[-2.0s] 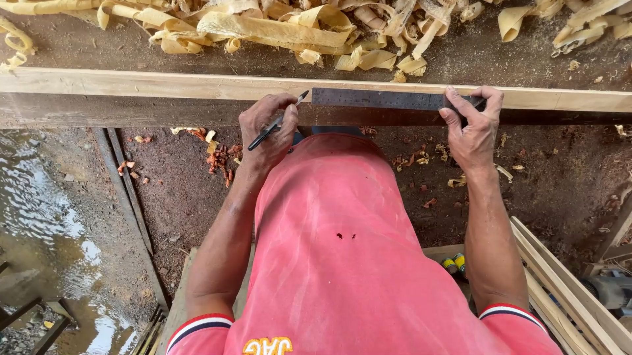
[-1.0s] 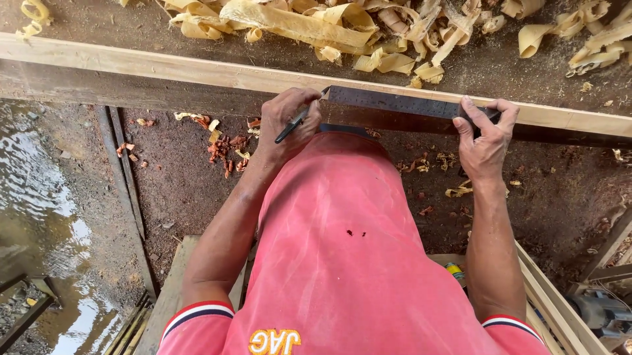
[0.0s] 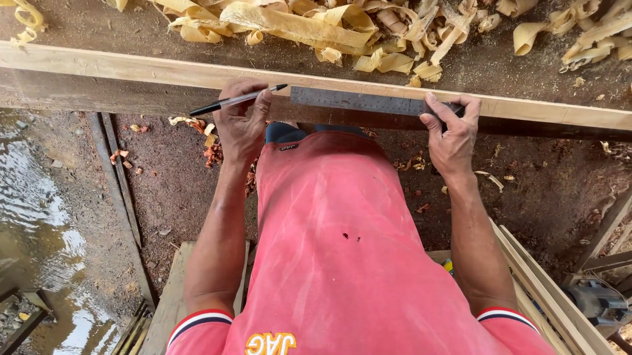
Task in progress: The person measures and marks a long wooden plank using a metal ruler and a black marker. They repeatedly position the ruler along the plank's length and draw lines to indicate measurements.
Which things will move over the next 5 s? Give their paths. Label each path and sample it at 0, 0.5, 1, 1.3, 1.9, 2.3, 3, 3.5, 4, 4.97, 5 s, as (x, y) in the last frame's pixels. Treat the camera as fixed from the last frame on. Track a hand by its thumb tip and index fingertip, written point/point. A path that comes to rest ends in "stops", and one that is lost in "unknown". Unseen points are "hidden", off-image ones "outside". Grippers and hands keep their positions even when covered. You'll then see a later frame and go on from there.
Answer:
black marker pen: (238, 100) (240, 94) (241, 92) (246, 90) (247, 91) (303, 124) (313, 185) (288, 157) (307, 124) (291, 157) (286, 159)
metal try square ruler with black handle: (373, 103) (369, 101) (370, 101) (369, 101) (369, 101) (371, 120) (334, 118) (332, 135) (333, 134) (328, 139) (326, 138)
left hand: (269, 90)/(266, 83) (271, 87)/(269, 82) (270, 85)/(270, 84) (275, 85)/(277, 85) (272, 86)/(273, 85) (290, 127)/(300, 108) (318, 174)/(319, 173) (299, 142)/(303, 132) (315, 108)/(319, 101) (299, 140)/(307, 140) (294, 143)/(302, 142)
right hand: (424, 114)/(428, 93) (419, 111)/(422, 91) (419, 111)/(423, 92) (417, 112)/(424, 91) (417, 112)/(424, 91) (408, 119)/(407, 100) (383, 85)/(366, 80) (382, 90)/(364, 82) (382, 91)/(364, 82) (376, 92)/(358, 85) (375, 91)/(357, 85)

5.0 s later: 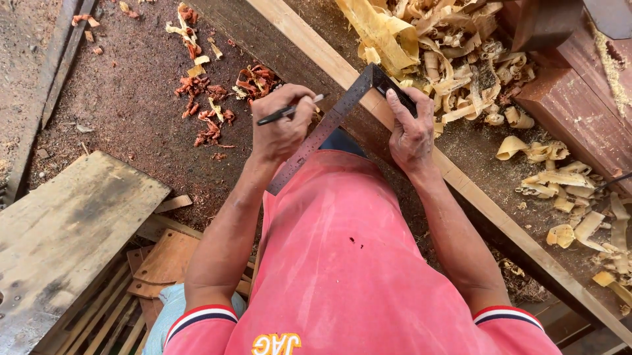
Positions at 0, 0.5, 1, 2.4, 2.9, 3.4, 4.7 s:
black marker pen: (290, 110) (251, 93) (271, 63) (256, 65) (289, 23) outside outside
metal try square ruler with black handle: (331, 120) (303, 89) (299, 90) (356, 109) (439, 144) (291, 100) (304, 121)
left hand: (308, 100)/(314, 104) (267, 79)/(275, 79) (286, 52)/(295, 49) (282, 70)/(291, 55) (280, 66)/(301, 24) outside outside
right hand: (398, 106)/(387, 91) (370, 78)/(355, 60) (366, 79)/(354, 60) (399, 125)/(409, 113) (421, 194)/(432, 201) (350, 142)/(357, 128) (345, 147)/(392, 121)

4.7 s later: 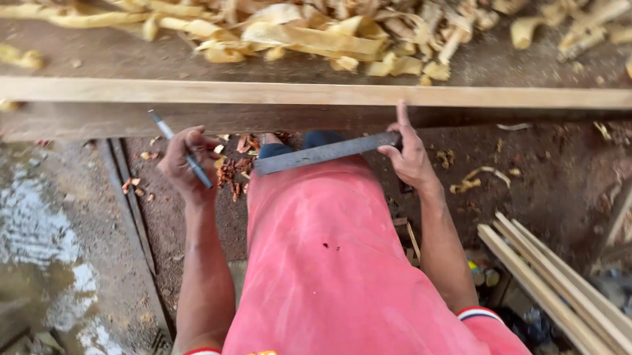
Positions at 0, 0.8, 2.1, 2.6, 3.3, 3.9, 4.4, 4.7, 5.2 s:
black marker pen: (181, 149) (121, 163) (22, 160) outside outside (309, 147) (222, 129) (234, 120) (239, 112)
metal try square ruler with black handle: (331, 152) (287, 122) (361, 95) (362, 96) (351, 88) (345, 108) (343, 106) stops
left hand: (193, 130)/(203, 131) (125, 147)/(148, 143) (15, 131)/(14, 127) outside outside (322, 133)/(314, 101) (261, 123)/(245, 108) (269, 117)/(259, 109) (271, 112)/(263, 108)
right hand: (376, 147)/(398, 100) (340, 131)/(342, 107) (409, 106)/(414, 90) (389, 101)/(407, 93) (388, 94)/(403, 92) (406, 113)/(407, 96) (404, 112)/(401, 98) stops

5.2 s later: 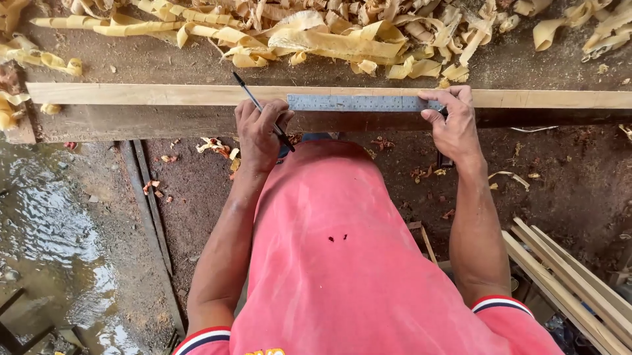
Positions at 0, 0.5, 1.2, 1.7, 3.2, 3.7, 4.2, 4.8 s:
black marker pen: (264, 111) (263, 111) (264, 110) (275, 108) (271, 126) (276, 129) stops
metal try square ruler with black handle: (365, 103) (365, 104) (367, 107) (375, 106) stops
left hand: (294, 111)/(287, 107) (295, 108)/(287, 105) (298, 111)/(289, 108) (305, 106)/(300, 106) (282, 109)/(283, 98) (291, 108)/(293, 103) stops
right hand: (423, 112)/(421, 96) (423, 112)/(421, 96) (424, 114)/(422, 99) (432, 113)/(433, 99) (434, 108)/(432, 94) stops

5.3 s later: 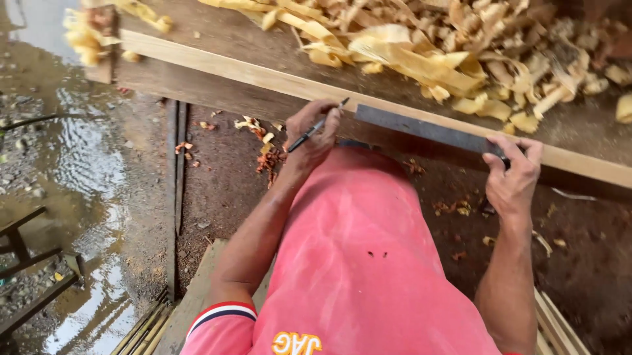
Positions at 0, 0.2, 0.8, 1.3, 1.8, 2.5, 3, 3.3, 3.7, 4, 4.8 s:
black marker pen: (317, 126) (312, 124) (316, 131) (308, 126) (303, 124) (296, 125) (300, 124) (312, 137) (322, 191) (332, 211) (334, 133)
metal try square ruler with black handle: (433, 132) (423, 129) (412, 128) (402, 124) (398, 121) (399, 122) (398, 122) (400, 139) (376, 135) (365, 136) (359, 154)
left hand: (335, 110)/(340, 105) (330, 108)/(334, 100) (334, 115)/(338, 107) (325, 110)/(329, 101) (320, 106)/(324, 98) (316, 105)/(320, 102) (317, 105)/(322, 103) (326, 120)/(333, 108) (332, 172)/(336, 177) (340, 191)/(346, 192) (344, 122)/(346, 114)
right hand: (488, 148)/(490, 138) (476, 146)/(481, 133) (467, 147)/(472, 133) (460, 145)/(463, 132) (456, 143)/(458, 130) (456, 144)/(459, 129) (455, 144)/(459, 129) (450, 147)/(452, 133) (424, 117)/(429, 85) (414, 103)/(400, 95) (406, 109)/(395, 98)

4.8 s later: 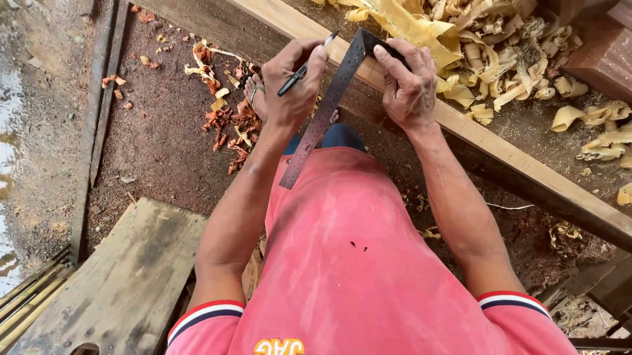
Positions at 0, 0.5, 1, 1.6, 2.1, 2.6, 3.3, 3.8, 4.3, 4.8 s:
black marker pen: (307, 64) (314, 67) (320, 73) (244, 89) (243, 54) (265, 54) (218, 114) outside outside (218, 3)
metal try square ruler with black handle: (327, 104) (328, 103) (327, 107) (290, 83) (284, 79) (286, 84) (267, 83) (329, 71) (346, 65) (344, 65)
left hand: (321, 52)/(324, 44) (328, 54)/(334, 47) (331, 57)/(339, 63) (254, 67)/(266, 68) (254, 36)/(265, 35) (273, 34)/(283, 48) (230, 112)/(224, 118) outside outside outside
right hand: (386, 62)/(378, 45) (383, 62)/(378, 47) (385, 62)/(376, 46) (350, 43)/(338, 23) (354, 44)/(332, 16) (355, 47)/(331, 16) (286, 89)/(293, 43) (368, 107)/(363, 82) (394, 97)/(383, 68) (392, 94)/(381, 65)

